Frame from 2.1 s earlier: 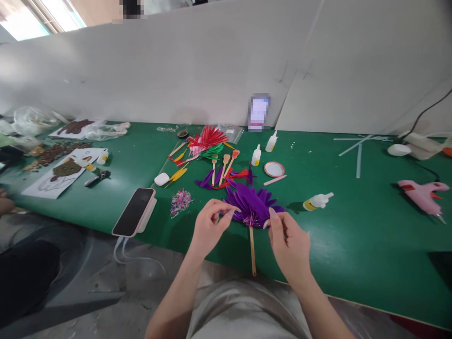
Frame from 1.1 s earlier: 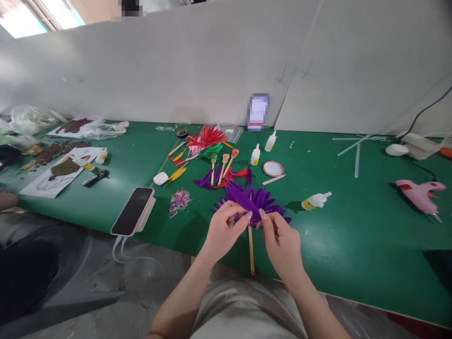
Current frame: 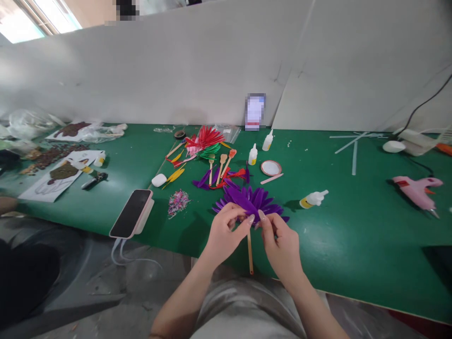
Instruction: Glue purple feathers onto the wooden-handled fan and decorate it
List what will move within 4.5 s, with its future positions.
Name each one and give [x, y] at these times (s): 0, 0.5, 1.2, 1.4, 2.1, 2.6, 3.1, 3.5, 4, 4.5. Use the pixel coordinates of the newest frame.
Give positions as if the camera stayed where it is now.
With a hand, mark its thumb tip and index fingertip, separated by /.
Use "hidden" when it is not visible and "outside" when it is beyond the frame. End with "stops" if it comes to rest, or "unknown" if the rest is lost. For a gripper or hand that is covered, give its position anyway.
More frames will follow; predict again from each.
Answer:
purple feather: [244, 202] [243, 203] [249, 201] [243, 201] [242, 202] [245, 208] [256, 201] [247, 202] [231, 202] [224, 202]
left hand: [251, 219]/[252, 221] [251, 218]/[252, 221] [241, 216]/[244, 211] [249, 217]/[252, 216] [248, 219]/[252, 219] [245, 223]/[248, 223] [219, 210]/[224, 209] [186, 202]/[190, 206] [244, 219]/[249, 222] [236, 211]/[242, 214]
right hand: [262, 218]/[259, 228] [262, 217]/[259, 228] [265, 215]/[262, 225] [260, 216]/[259, 228] [262, 218]/[259, 225] [261, 219]/[259, 232] [272, 213]/[270, 229] [262, 212]/[260, 228] [245, 216]/[237, 215] [242, 223]/[235, 229]

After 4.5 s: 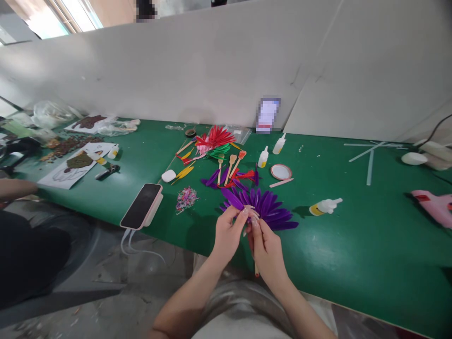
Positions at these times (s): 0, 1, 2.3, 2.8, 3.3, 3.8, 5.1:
purple feather: [235, 201] [228, 205] [220, 218] [229, 211] [246, 172] [256, 190] [258, 192]
left hand: [247, 211]/[253, 214] [238, 212]/[241, 216] [204, 200]/[203, 201] [229, 206]/[227, 207] [253, 177]/[247, 183] [269, 184]/[261, 187] [269, 188]/[261, 191]
right hand: [252, 223]/[244, 228] [245, 229]/[241, 237] [236, 232]/[239, 252] [251, 229]/[243, 253] [252, 256]/[243, 245] [258, 240]/[263, 215] [254, 230]/[264, 206]

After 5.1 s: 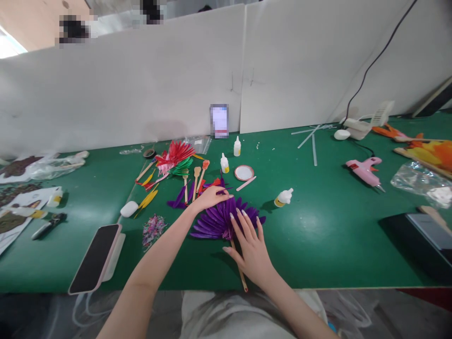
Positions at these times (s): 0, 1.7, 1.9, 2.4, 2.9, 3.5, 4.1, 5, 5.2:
purple feather: [225, 202] [189, 191] [191, 199] [210, 209] stops
left hand: [233, 196]/[228, 200] [193, 185]/[204, 189] [205, 198]/[209, 195] [222, 209]/[221, 210] [219, 209]/[217, 206] [223, 213]/[219, 202] [214, 202]/[212, 199] [217, 206]/[213, 201] [217, 208]/[214, 202]

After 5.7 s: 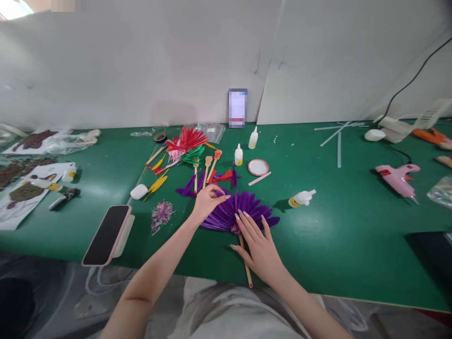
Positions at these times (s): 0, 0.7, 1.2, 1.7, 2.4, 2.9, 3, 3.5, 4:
purple feather: [222, 200] [223, 201] [224, 202] [223, 202] [226, 200] [226, 201] [227, 202] [232, 203] [231, 204]
left hand: [229, 197]/[222, 195] [232, 199]/[224, 197] [232, 203]/[227, 195] [227, 202]/[225, 193] [234, 197]/[230, 190] [233, 197]/[227, 200] [234, 197]/[227, 203] [238, 195]/[234, 199] [237, 197]/[232, 202]

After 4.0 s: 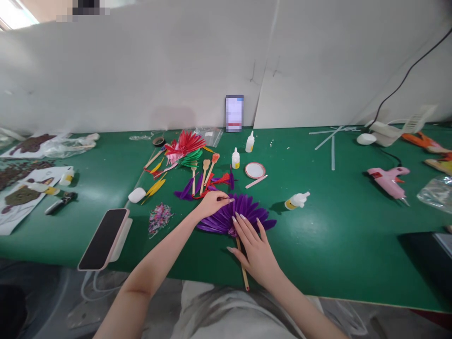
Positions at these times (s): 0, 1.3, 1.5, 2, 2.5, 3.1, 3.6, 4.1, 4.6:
purple feather: [228, 206] [225, 207] [220, 203] [187, 185] hidden hidden hidden hidden hidden
left hand: [234, 200]/[229, 205] [221, 200]/[224, 199] [215, 194]/[217, 195] [188, 168]/[187, 172] [238, 196]/[231, 200] [223, 188]/[222, 193] [205, 177]/[204, 177] [208, 175]/[209, 171] [220, 194]/[218, 193]

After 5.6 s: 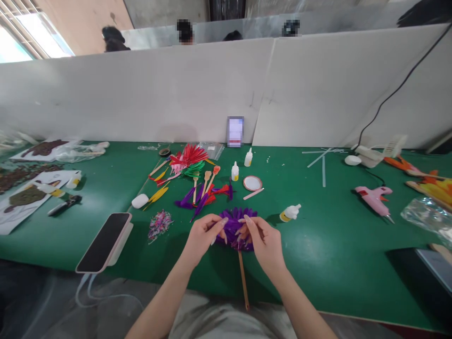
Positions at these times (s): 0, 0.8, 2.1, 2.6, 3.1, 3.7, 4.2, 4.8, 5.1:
purple feather: [232, 226] [229, 212] [235, 213] [234, 215] [234, 216] hidden hidden hidden hidden
left hand: [226, 220]/[225, 227] [229, 210]/[230, 203] [240, 220]/[239, 209] [232, 212]/[233, 201] [232, 208]/[233, 202] [222, 200]/[224, 199] [216, 195]/[215, 195] [240, 206]/[235, 211] [240, 207]/[236, 211]
right hand: [246, 222]/[240, 226] [239, 259]/[241, 230] [237, 259]/[237, 232] unknown

